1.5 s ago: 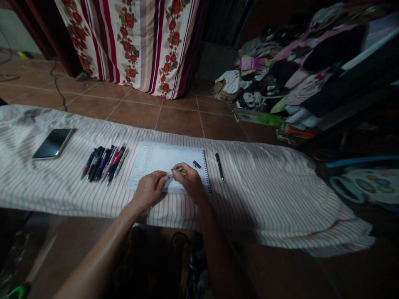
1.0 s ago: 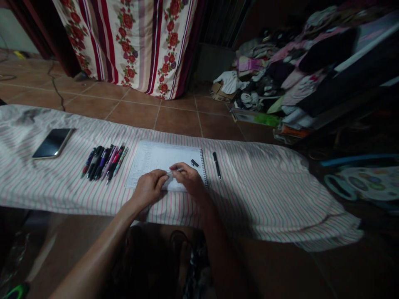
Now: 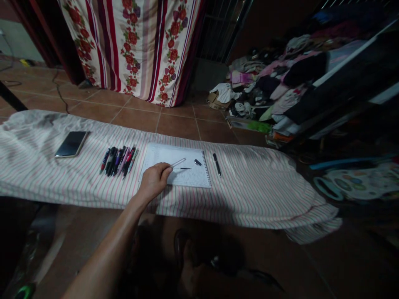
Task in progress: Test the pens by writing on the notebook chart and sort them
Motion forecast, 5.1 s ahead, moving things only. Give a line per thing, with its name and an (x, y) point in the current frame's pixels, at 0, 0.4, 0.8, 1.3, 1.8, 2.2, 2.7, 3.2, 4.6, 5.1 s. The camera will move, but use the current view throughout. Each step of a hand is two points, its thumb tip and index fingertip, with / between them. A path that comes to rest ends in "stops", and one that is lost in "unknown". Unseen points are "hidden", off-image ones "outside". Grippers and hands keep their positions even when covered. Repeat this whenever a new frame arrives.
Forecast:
clear pen barrel: (173, 165) (171, 165) (182, 170) (183, 172) (180, 169) (181, 169) (180, 170) (181, 171) (188, 168) (190, 168)
left hand: (171, 170)/(172, 170) (170, 170)/(170, 170) (181, 173)/(181, 175) (181, 174)/(181, 176) (177, 173)/(178, 176) (178, 174)/(179, 176) (178, 174)/(178, 176) (180, 173)/(179, 176) (180, 173)/(179, 174) (177, 173)/(179, 165)

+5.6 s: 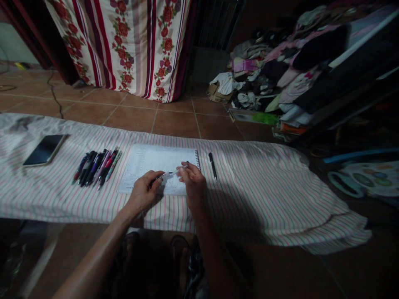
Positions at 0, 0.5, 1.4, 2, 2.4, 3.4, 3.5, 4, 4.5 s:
clear pen barrel: (173, 173) (170, 174) (170, 174) (169, 174) (170, 174) (166, 182) stops
right hand: (181, 168)/(182, 164) (180, 168)/(180, 166) (180, 168)/(181, 167) (178, 170)/(181, 168) (176, 170)/(179, 170) (174, 182)/(172, 183) stops

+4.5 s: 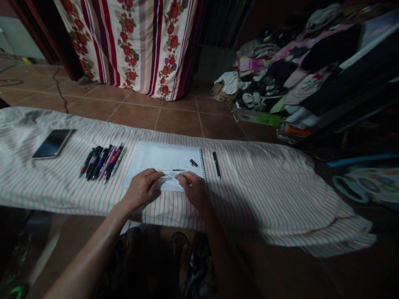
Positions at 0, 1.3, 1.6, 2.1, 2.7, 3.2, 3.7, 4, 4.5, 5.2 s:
left hand: (160, 180)/(165, 176) (161, 180)/(165, 177) (162, 180)/(166, 177) (161, 181)/(164, 179) (160, 181)/(163, 180) (160, 182)/(163, 185) (160, 181)/(164, 180) (159, 181)/(164, 179) (159, 182)/(161, 183) (161, 182)/(164, 183)
right hand: (179, 176)/(175, 179) (175, 180)/(171, 180) (175, 180)/(173, 181) (174, 180)/(172, 181) (174, 179)/(172, 184) (173, 181)/(170, 181) (173, 179)/(173, 186) (173, 178)/(173, 189) (170, 180)/(169, 179) (173, 177)/(172, 186)

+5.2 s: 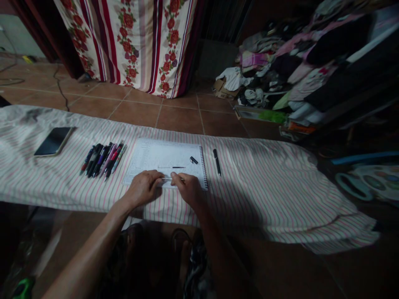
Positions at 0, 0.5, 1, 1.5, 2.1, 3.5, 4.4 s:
clear pen barrel: (167, 178) (167, 177) (167, 177) (166, 176) (166, 175) (154, 167) (157, 165)
thin ink refill: (173, 167) (173, 167) (173, 167) (173, 167) (173, 167) (174, 167) (186, 159)
left hand: (160, 179)/(163, 180) (160, 179)/(161, 181) (159, 178)/(160, 182) (159, 178)/(160, 182) (159, 178)/(160, 181) (148, 171)/(150, 169) (153, 170)/(154, 167)
right hand: (172, 174)/(171, 183) (174, 174)/(173, 181) (173, 174)/(173, 179) (173, 174)/(172, 177) (173, 174)/(171, 174) (178, 168)/(176, 167) (184, 163)/(184, 155)

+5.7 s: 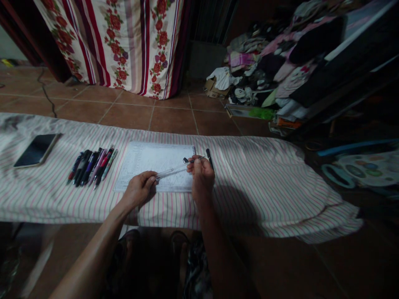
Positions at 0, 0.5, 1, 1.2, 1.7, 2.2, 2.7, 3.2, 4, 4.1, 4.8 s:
thin ink refill: (183, 168) (184, 168) (183, 169) (178, 170) (169, 172) (164, 171) (160, 168) (160, 166) (161, 168) (160, 167) (166, 169)
left hand: (155, 177)/(157, 175) (157, 179)/(160, 184) (157, 180)/(161, 183) (158, 180)/(162, 182) (160, 178)/(162, 184) (159, 177)/(160, 183) (153, 176)/(156, 179) (155, 175)/(155, 177) (153, 176)/(155, 179) (153, 176)/(154, 178) (157, 178)/(159, 180)
right hand: (197, 159)/(193, 159) (197, 159)/(194, 158) (197, 160)/(194, 159) (193, 160)/(188, 160) (176, 166)/(171, 164) (174, 166)/(169, 166) (194, 160)/(192, 159) (194, 164)/(191, 161) (194, 162)/(193, 155) (194, 160)/(192, 155) (186, 161)/(187, 155)

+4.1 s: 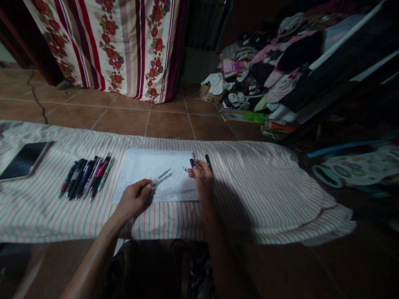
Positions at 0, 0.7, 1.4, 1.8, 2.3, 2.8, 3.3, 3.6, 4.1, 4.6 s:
clear pen barrel: (155, 180) (160, 182) (162, 184) stops
thin ink refill: (160, 176) (166, 178) (168, 180) (168, 180) (167, 181) hidden hidden hidden hidden hidden
black pen grip: (192, 163) (183, 171) (182, 173) (180, 173) (176, 176) (169, 182) stops
left hand: (153, 187)/(154, 188) (157, 188)/(159, 189) (158, 188)/(161, 188) (159, 188)/(161, 187) (158, 188)/(161, 186) (159, 188)/(161, 185) (159, 187)/(161, 186) (160, 187)/(162, 185) (166, 187)/(164, 196) (162, 187)/(165, 188)
right hand: (194, 168)/(192, 161) (186, 170)/(187, 162) (184, 171)/(184, 163) (181, 173)/(181, 165) (179, 176)/(178, 171) (172, 182)/(172, 177) (169, 180)/(168, 176) (168, 178)/(169, 179) (168, 176)/(166, 172) (167, 175)/(168, 177)

